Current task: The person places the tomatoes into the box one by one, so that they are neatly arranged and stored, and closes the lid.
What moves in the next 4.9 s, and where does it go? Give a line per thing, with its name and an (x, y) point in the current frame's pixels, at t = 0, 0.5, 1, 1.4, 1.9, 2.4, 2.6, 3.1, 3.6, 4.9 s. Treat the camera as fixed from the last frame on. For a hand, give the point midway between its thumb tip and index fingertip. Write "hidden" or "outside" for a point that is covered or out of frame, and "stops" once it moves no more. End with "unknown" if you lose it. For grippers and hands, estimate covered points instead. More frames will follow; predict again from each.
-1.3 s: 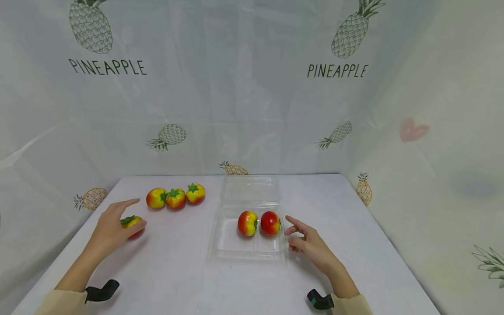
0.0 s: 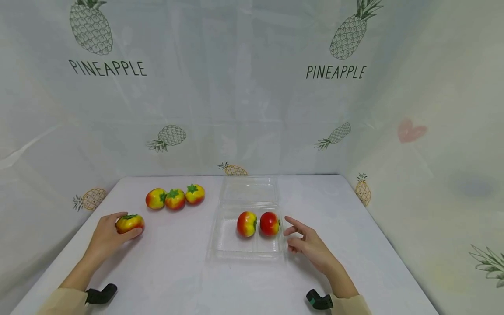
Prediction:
red and yellow tomato: (130, 225) (134, 221) (136, 218) (136, 217) (145, 207) (171, 199) (182, 197) (197, 198) (211, 203) (227, 217)
left hand: (128, 224) (132, 220) (134, 220) (132, 216) (144, 207) (169, 200) (180, 198) (197, 199) (214, 205) (231, 219)

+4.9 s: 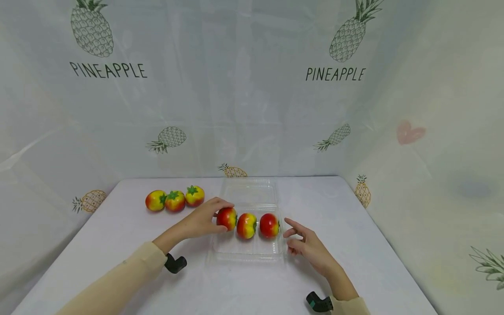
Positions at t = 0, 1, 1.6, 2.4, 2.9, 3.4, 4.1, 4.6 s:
left hand: (231, 220) (233, 222) (233, 227) (233, 227) (230, 221) (214, 209) (197, 194) (173, 187)

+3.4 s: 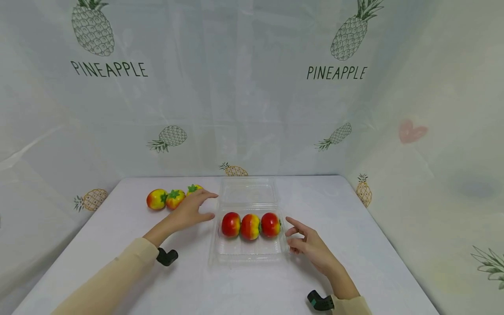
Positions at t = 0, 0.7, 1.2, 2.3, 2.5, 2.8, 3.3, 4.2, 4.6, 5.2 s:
red and yellow tomato: (157, 199) (157, 199) (157, 199) (157, 198) (157, 197) (156, 197) (152, 195) (169, 178) (191, 178) (224, 190)
left hand: (215, 208) (198, 193) (174, 186) (157, 201) (156, 200) (153, 199) (149, 197) (167, 180) (189, 179) (225, 193)

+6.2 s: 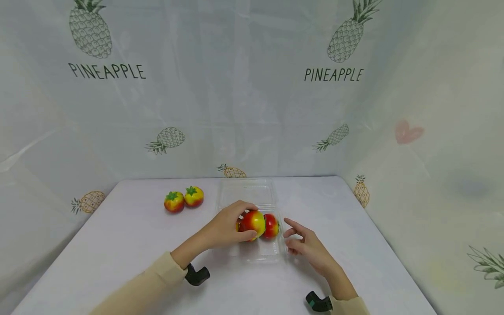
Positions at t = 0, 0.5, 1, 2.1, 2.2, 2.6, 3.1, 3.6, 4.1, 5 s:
red and yellow tomato: (253, 224) (263, 233) (268, 237) (269, 239) (270, 240) (270, 242) stops
left hand: (258, 225) (269, 236) (273, 239) (275, 240) (275, 240) (275, 241) (275, 242) (275, 244) stops

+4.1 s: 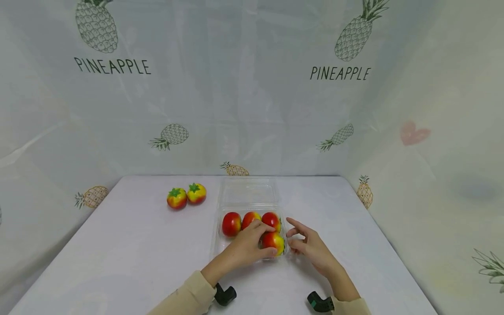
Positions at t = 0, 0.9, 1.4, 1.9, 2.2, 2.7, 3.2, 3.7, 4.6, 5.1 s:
left hand: (278, 245) (278, 245) (275, 241) (272, 240) (272, 241) (253, 219) (206, 190) (183, 191) (176, 197) (173, 194)

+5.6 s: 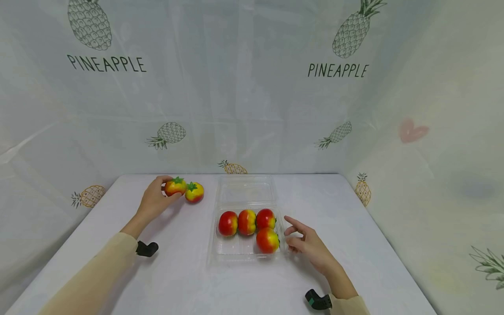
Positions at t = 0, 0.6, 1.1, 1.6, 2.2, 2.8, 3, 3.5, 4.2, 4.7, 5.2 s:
red and yellow tomato: (176, 187) (198, 187) (222, 207) (234, 225) (245, 239) stops
left hand: (174, 187) (199, 188) (223, 207) (239, 224) (249, 237) (251, 239) stops

